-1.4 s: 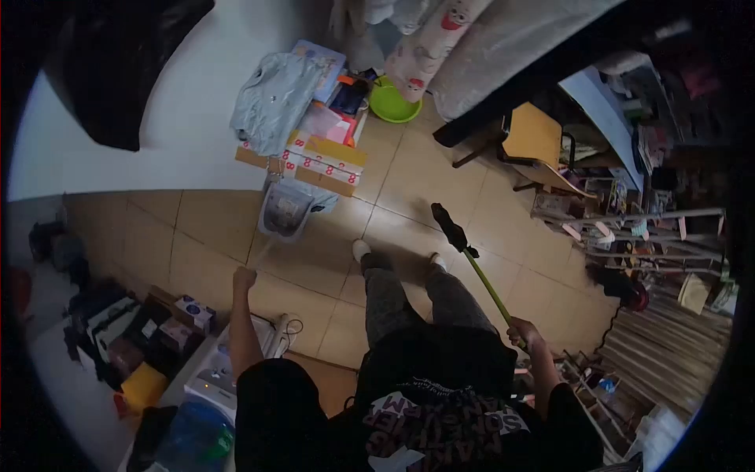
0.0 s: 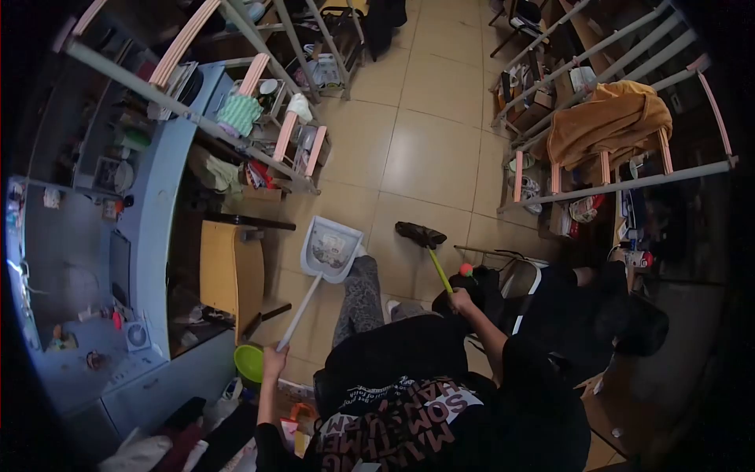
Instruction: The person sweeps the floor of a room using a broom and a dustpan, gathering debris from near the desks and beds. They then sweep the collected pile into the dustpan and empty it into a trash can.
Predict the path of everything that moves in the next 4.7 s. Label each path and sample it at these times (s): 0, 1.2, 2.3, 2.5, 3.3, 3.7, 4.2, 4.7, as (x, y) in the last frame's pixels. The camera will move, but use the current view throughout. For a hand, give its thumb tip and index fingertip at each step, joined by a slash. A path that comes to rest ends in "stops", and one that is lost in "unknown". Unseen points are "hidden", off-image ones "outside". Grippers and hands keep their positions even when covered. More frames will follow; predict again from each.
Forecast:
broom with green handle and black bristles: (433, 256) (487, 121) (471, 11) (488, 19) (479, 6) (482, 10) (468, 13) outside
pale blue long-handled dustpan: (329, 251) (415, 51) outside (450, 1) (456, 1) (448, 2) outside outside
left hand: (288, 348)/(284, 346) (359, 63)/(355, 68) outside outside outside outside outside outside
right hand: (449, 294)/(446, 294) (499, 153)/(500, 152) (483, 27)/(481, 28) (506, 37)/(506, 34) (489, 19)/(487, 20) (497, 27)/(498, 25) (488, 26)/(486, 26) (463, 2)/(463, 5)

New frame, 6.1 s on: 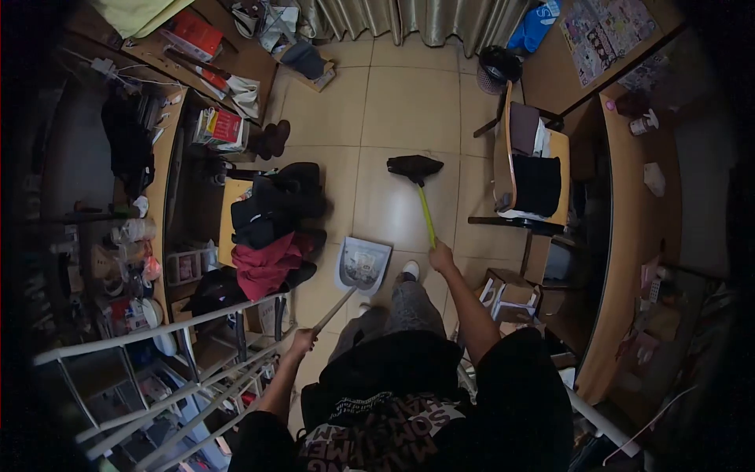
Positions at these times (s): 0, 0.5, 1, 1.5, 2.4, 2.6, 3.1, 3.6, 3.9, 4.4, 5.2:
broom with green handle and black bristles: (422, 196) (373, 282) (303, 327) (283, 338) (349, 316) (376, 309) (431, 294) (430, 213) (431, 237) (409, 205) (400, 282)
pale blue long-handled dustpan: (362, 265) (318, 313) (291, 376) (300, 384) (299, 368) (303, 369) (325, 332) (350, 290) (355, 278) (369, 279) (345, 283)
left hand: (318, 328)/(316, 338) (308, 365)/(311, 373) (313, 405)/(316, 407) (325, 418)/(331, 421) (290, 383)/(295, 383) (294, 383)/(300, 383) (300, 370)/(306, 372) (310, 354)/(317, 355) (320, 346)/(327, 347) (326, 343)/(332, 350) (299, 331)/(301, 339)
right hand: (434, 247)/(435, 236) (413, 313)/(411, 300) (335, 326)/(336, 321) (305, 327)/(308, 323) (384, 330)/(388, 324) (402, 332)/(406, 329) (444, 330)/(447, 325) (433, 259)/(435, 256) (453, 298)/(453, 288) (420, 250)/(420, 247) (408, 328)/(412, 321)

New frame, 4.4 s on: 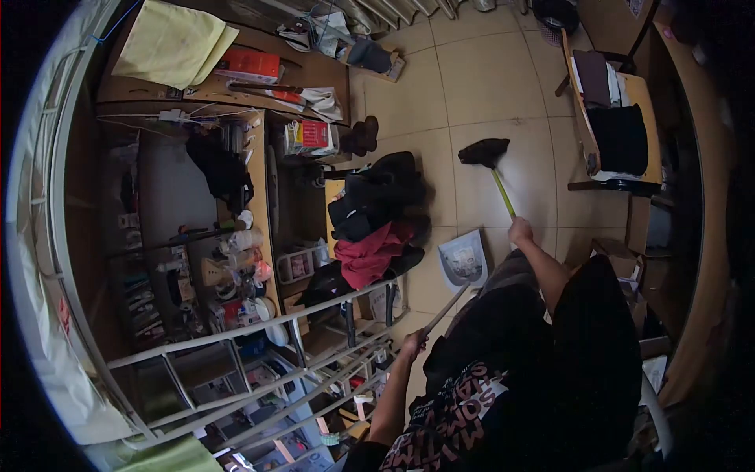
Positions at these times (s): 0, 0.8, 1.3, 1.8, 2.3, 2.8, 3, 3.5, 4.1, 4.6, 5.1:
broom with green handle and black bristles: (497, 178) (496, 262) (460, 224) (483, 272) (480, 199) (546, 240) (534, 201) (515, 205) (506, 193) (531, 163) (526, 132)
pale blue long-handled dustpan: (464, 261) (439, 267) (434, 287) (442, 281) (461, 271) (479, 246) (480, 239) (479, 243) (451, 231) (465, 203) (479, 187)
left hand: (420, 328)/(426, 335) (395, 316)/(397, 325) (387, 322)/(386, 329) (399, 316)/(397, 322) (414, 318)/(416, 323) (431, 304)/(433, 309) (435, 302)/(437, 306) (426, 290)/(429, 296) (412, 277)/(412, 284) (426, 259)/(430, 264) (438, 254)/(440, 262)
right hand: (513, 225)/(514, 222) (505, 312)/(509, 303) (463, 271)/(465, 263) (486, 315)/(485, 309) (494, 252)/(495, 246) (549, 297)/(554, 289) (546, 257)/(547, 253) (530, 272)/(532, 264) (516, 243)/(518, 239) (553, 238)/(555, 230) (547, 184)/(550, 176)

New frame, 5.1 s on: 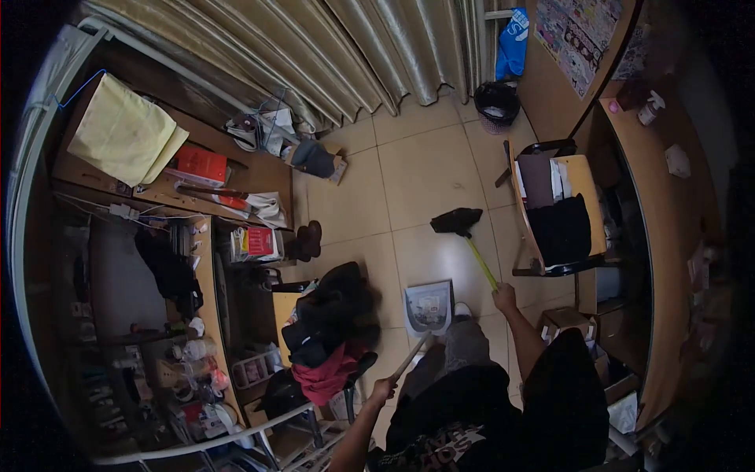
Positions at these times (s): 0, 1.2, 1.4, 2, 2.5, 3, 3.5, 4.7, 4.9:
broom with green handle and black bristles: (472, 245) (387, 294) (411, 328) (415, 279) (469, 278) (483, 253) (476, 247) (549, 345) (566, 314)
pale blue long-handled dustpan: (428, 308) (378, 384) (374, 388) (396, 356) (422, 316) (449, 283) (479, 275) (472, 305) (473, 301)
left hand: (395, 375)/(398, 381) (368, 428)/(371, 435) (366, 427)/(368, 434) (376, 411)/(379, 419) (396, 377)/(397, 385) (411, 345)/(409, 355) (435, 319)/(431, 327) (429, 315)/(422, 320) (424, 315)/(417, 321)
right hand: (495, 293)/(497, 284) (406, 339)/(410, 332) (440, 381)/(442, 374) (433, 323)/(436, 317) (501, 346)/(502, 339) (504, 309)/(505, 304) (477, 305)/(480, 299) (525, 383)/(522, 380) (545, 349)/(545, 347)

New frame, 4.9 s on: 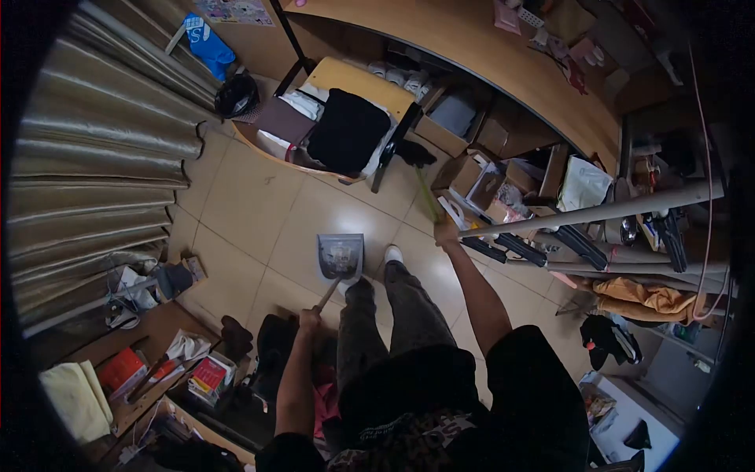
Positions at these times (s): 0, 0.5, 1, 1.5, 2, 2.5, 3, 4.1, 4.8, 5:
broom with green handle and black bristles: (422, 181) (414, 228) (421, 222) (354, 269) (326, 251) (372, 257) (270, 220) (232, 212) (283, 268) (265, 266)
pale blue long-handled dustpan: (340, 257) (341, 258) (340, 256) (336, 256) (298, 267) (317, 272) (309, 268) (294, 279) (325, 285) (336, 294)
left hand: (318, 308)/(320, 317) (325, 316)/(321, 317) (317, 310)/(315, 320) (304, 315)/(302, 325) (288, 322)/(294, 328) (300, 342)/(309, 347) (289, 345)/(298, 351) (277, 339)/(289, 343) (326, 358)/(337, 359) (341, 365)/(352, 365)
right hand: (438, 224)/(438, 221) (431, 281)/(432, 279) (440, 273)/(438, 272) (377, 296)/(376, 302) (387, 297)/(386, 288) (428, 293)/(424, 282) (317, 234)/(315, 227) (271, 208)/(274, 204) (320, 254)/(319, 247) (305, 256)/(301, 250)

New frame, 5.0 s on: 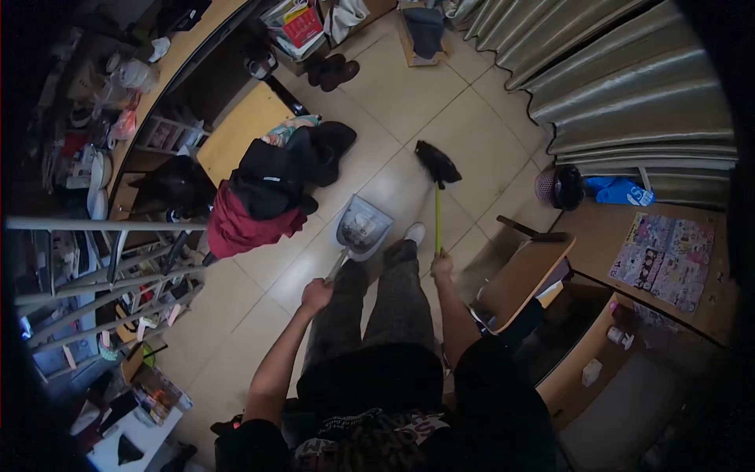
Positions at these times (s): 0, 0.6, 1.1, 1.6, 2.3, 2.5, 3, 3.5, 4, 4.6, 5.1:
broom with green handle and black bristles: (439, 196) (461, 197) (459, 161) (387, 149) (397, 118) (364, 92) (308, 63) (330, 71) (298, 49) (312, 62) (419, 93)
pale blue long-handled dustpan: (362, 228) (388, 206) (414, 191) stops
left hand: (331, 284)/(324, 289) (379, 252)/(367, 253) (441, 212)/(430, 214) (419, 201)/(416, 210) (428, 135)/(435, 144) (396, 117)/(402, 123) (330, 90)/(332, 92) (360, 92)/(365, 94) (316, 72)/(317, 76) (324, 87)/(330, 92) (421, 127)/(428, 131)
right hand: (438, 251)/(443, 245) (479, 264)/(483, 255) (503, 241)/(503, 226) (444, 166)/(442, 166) (448, 149)/(448, 145) (408, 119)/(407, 118) (327, 85)/(327, 81) (366, 76)/(360, 67) (305, 50)/(302, 56) (316, 81)/(323, 81) (421, 124)/(426, 128)

